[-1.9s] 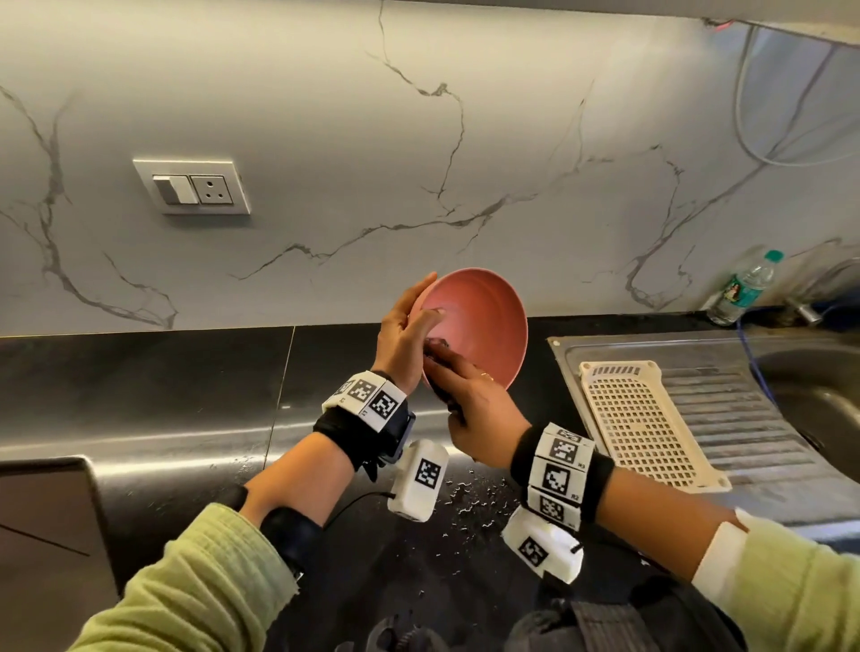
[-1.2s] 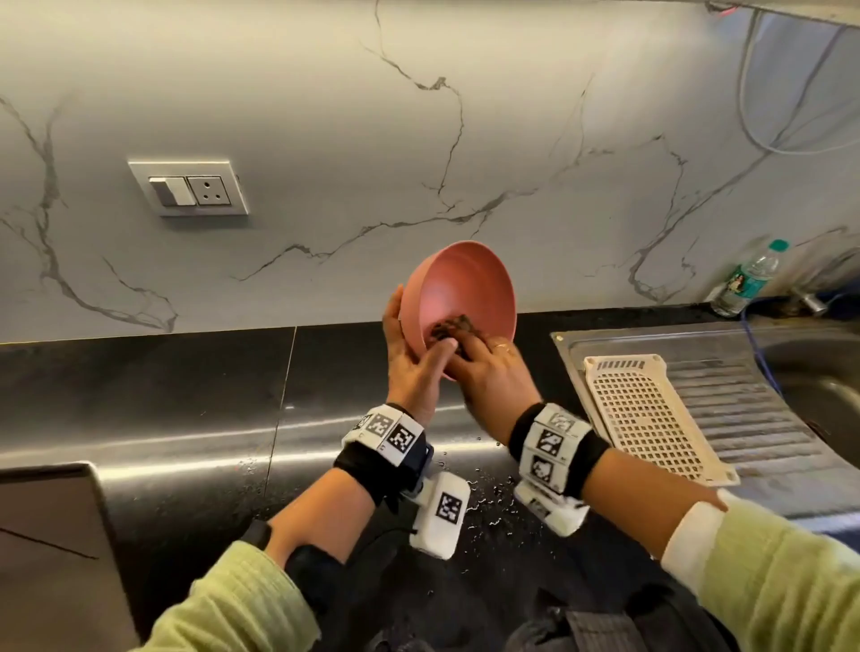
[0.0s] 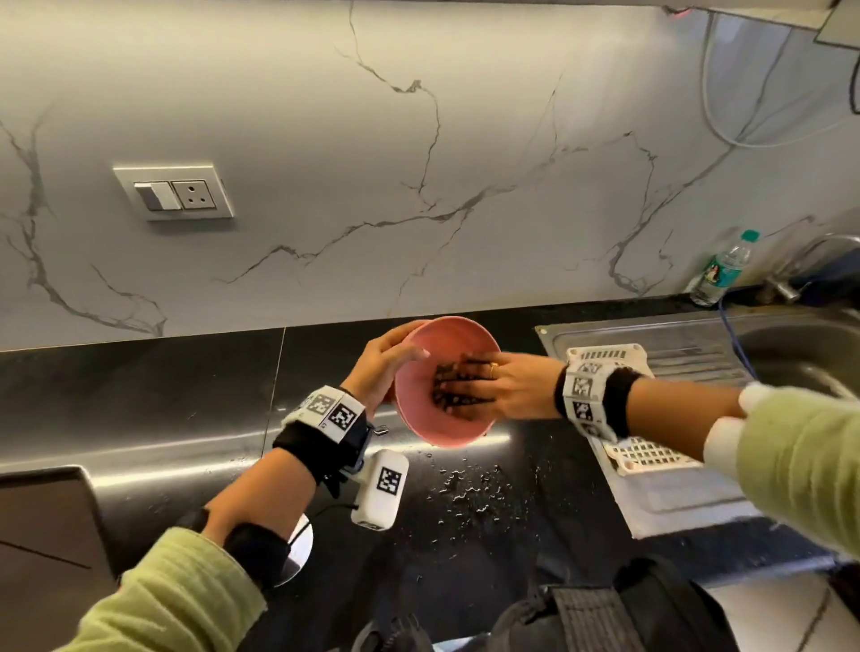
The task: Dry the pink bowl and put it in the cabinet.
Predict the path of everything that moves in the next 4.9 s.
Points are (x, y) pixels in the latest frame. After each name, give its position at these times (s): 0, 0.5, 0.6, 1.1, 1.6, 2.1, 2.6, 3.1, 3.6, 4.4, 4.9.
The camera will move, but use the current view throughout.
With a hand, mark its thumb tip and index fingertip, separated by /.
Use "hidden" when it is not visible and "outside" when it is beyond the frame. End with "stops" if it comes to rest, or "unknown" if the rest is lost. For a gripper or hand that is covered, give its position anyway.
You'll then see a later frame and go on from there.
pink bowl: (449, 382) (449, 415) (448, 401) (461, 390) (476, 381) (468, 369) (456, 341) (450, 359) (465, 327) (482, 320) (488, 349)
yellow and black checkered cloth: (454, 386) (461, 402) (474, 417) (449, 408) (489, 382) (534, 352) (494, 310) (467, 329) (519, 326) (509, 309) (531, 329)
left hand: (433, 358)/(442, 330) (439, 362)/(445, 364) (431, 350)/(438, 356) (439, 337)/(443, 352) (445, 338)/(440, 337) (476, 364)/(432, 346) (434, 290)/(423, 327) (430, 267)/(448, 306) (416, 263)/(411, 320) (441, 246)/(442, 292) (482, 284)/(474, 307)
right hand: (503, 398)/(458, 398) (490, 419)/(456, 418) (504, 424)/(461, 423) (481, 432)/(438, 420) (513, 424)/(496, 410) (514, 381)/(509, 326) (483, 325)/(478, 279) (448, 311)/(442, 265) (507, 275)/(495, 274) (502, 253)/(488, 245) (497, 278)/(504, 295)

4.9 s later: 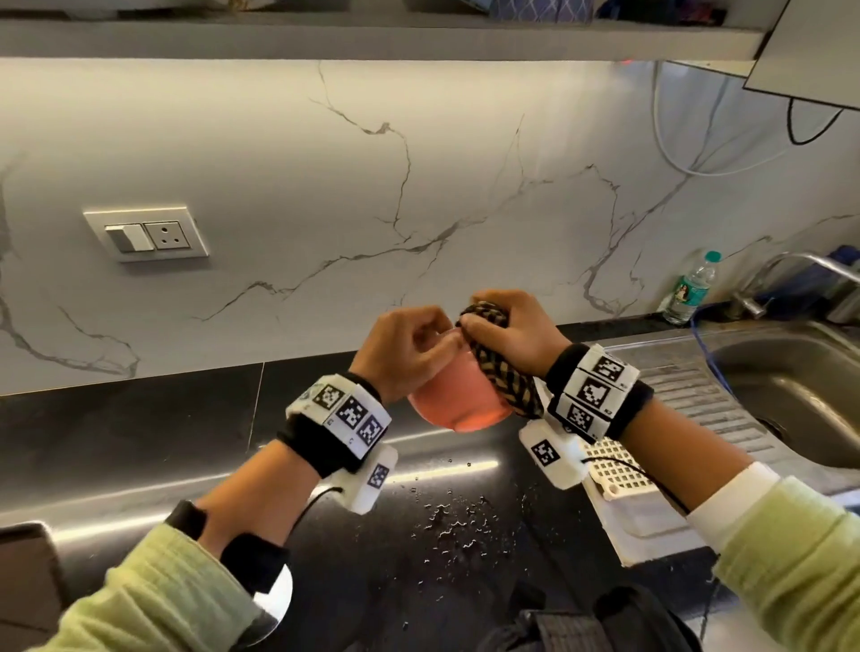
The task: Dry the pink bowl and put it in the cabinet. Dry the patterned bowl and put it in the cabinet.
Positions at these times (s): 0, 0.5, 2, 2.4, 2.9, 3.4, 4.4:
pink bowl: (460, 384) (437, 339) (465, 321) (431, 244) (382, 45) outside outside
yellow and black checkered cloth: (501, 363) (497, 338) (547, 360) (554, 323) (505, 166) (471, 73) (492, 273)
left hand: (450, 321)/(444, 342) (389, 285)/(400, 310) (509, 369)/(466, 370) (416, 180)/(402, 228) outside outside (387, 245)/(329, 207)
right hand: (466, 314)/(474, 329) (489, 290)/(473, 282) (516, 319)/(499, 355) (529, 289)/(521, 285) (497, 48)/(445, 97) outside/(418, 31) (469, 219)/(457, 239)

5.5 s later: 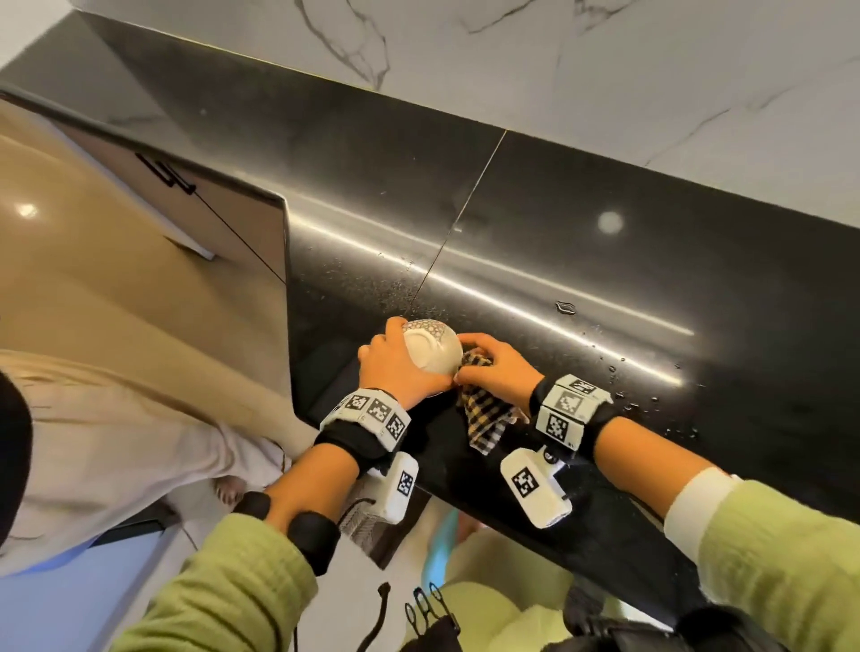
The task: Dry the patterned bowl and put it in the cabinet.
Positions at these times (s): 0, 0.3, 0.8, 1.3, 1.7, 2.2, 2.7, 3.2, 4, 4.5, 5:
yellow and black checkered cloth: (485, 405) (576, 366) outside outside outside outside outside outside outside outside outside
small white pebble-patterned bowl: (430, 348) (501, 307) outside hidden hidden hidden hidden hidden hidden hidden hidden
left hand: (454, 379)/(405, 323) (520, 349)/(456, 257) (847, 46)/(728, 154) outside unknown
right hand: (450, 374)/(451, 342) (534, 316)/(528, 300) outside unknown

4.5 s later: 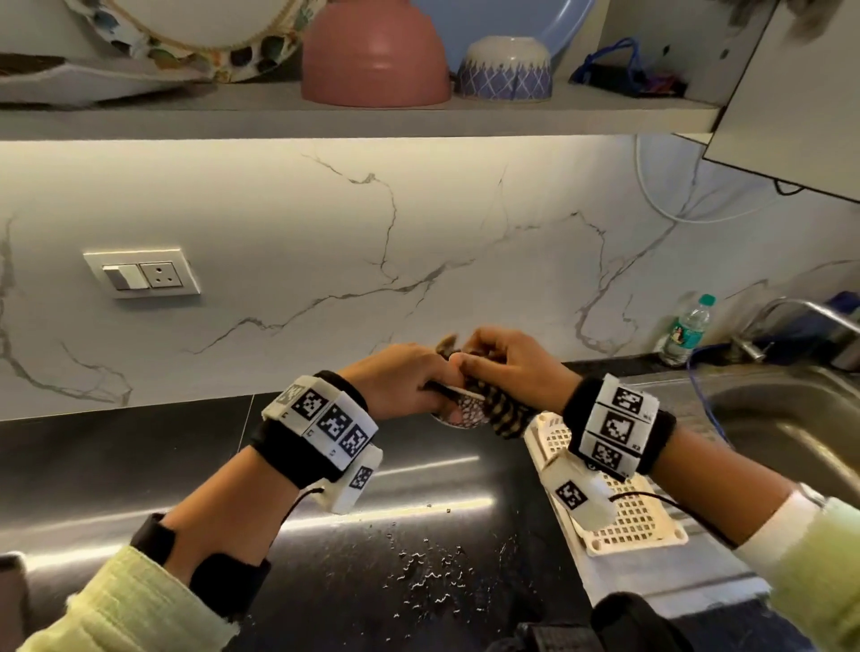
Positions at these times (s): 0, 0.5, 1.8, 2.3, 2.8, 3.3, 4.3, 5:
yellow and black checkered cloth: (500, 399) (469, 369) (410, 397) (407, 411) (398, 391) (411, 397) (435, 473) (443, 428)
small white pebble-patterned bowl: (461, 402) (438, 354) (404, 406) (401, 406) (392, 406) (384, 425) (381, 425) (375, 349)
left hand: (459, 410)/(456, 405) (446, 351)/(419, 297) (391, 367)/(433, 388) (393, 366)/(440, 401) (381, 369)/(431, 400) (373, 383)/(422, 428) (385, 391)/(409, 416) (348, 332)/(366, 339)
right hand: (449, 356)/(465, 352) (430, 387)/(446, 344) (462, 417)/(414, 412) (438, 458)/(404, 434) (432, 467)/(409, 433) (428, 418)/(410, 412) (389, 484)/(383, 444) (403, 389)/(391, 383)

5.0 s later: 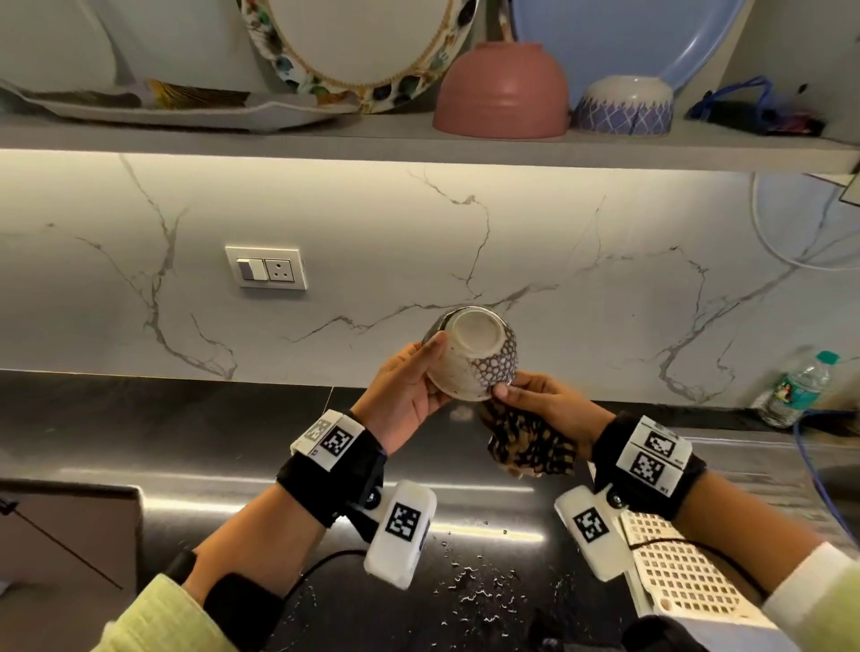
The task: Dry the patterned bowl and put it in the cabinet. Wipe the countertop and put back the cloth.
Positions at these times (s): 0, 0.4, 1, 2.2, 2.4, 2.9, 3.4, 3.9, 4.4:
yellow and black checkered cloth: (527, 437) (515, 434) (452, 297) (550, 296) (547, 313) (587, 383) (706, 573) (599, 617) (492, 536)
small white pebble-patterned bowl: (470, 354) (442, 348) (374, 190) (412, 98) (409, 101) (409, 101) hidden hidden hidden
left hand: (451, 334)/(458, 344) (400, 316)/(439, 312) (385, 288)/(354, 113) (412, 149)/(382, 82) (414, 167)/(382, 56) (463, 398)/(453, 370) (462, 535)/(461, 524) (448, 557)/(449, 543) (466, 556)/(456, 515)
right hand: (496, 393)/(478, 388) (504, 372)/(458, 368) (435, 205)/(386, 205) (523, 230)/(494, 253) (525, 249)/(500, 267) (602, 318)/(537, 355) (709, 531)/(651, 527) (586, 581)/(573, 576) (497, 506)/(485, 506)

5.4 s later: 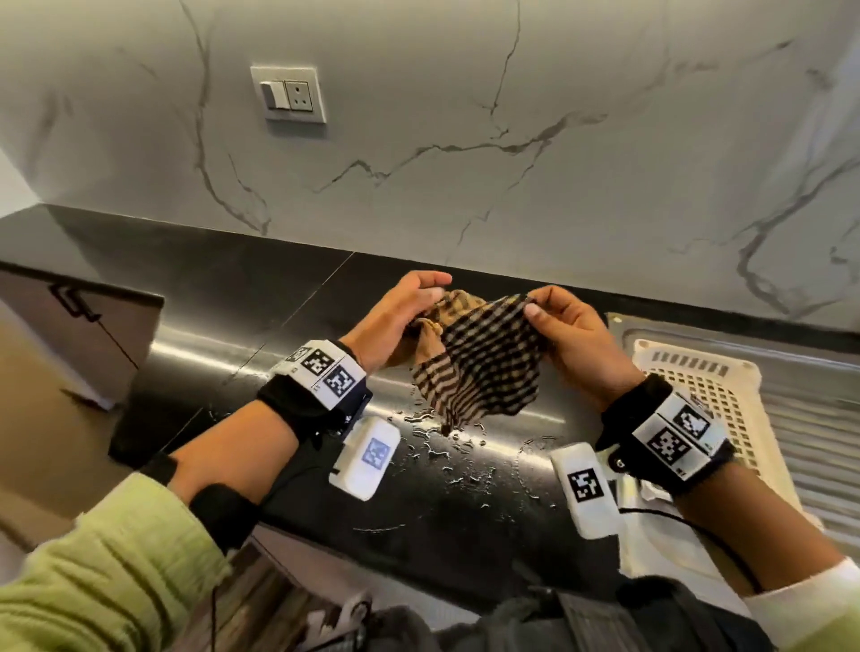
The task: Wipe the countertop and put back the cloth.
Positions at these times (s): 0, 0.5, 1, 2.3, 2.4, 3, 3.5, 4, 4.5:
yellow and black checkered cloth: (477, 358) (330, 314) (279, 296) (266, 277) (266, 278) (233, 275) (280, 281) (203, 355) (341, 289)
left hand: (442, 305)/(456, 283) (296, 284)/(339, 284) (264, 268)/(267, 256) (196, 273)/(207, 259) (189, 285)/(197, 267) (162, 335)/(161, 282) (162, 342)/(173, 300) (163, 344)/(172, 304) (173, 371)/(173, 322)
right hand: (522, 305)/(520, 309) (337, 268)/(310, 265) (305, 309)/(305, 305) (251, 283)/(261, 268) (245, 284)/(259, 272) (209, 281)/(225, 262) (266, 287)/(269, 269) (177, 378)/(177, 347) (318, 293)/(337, 278)

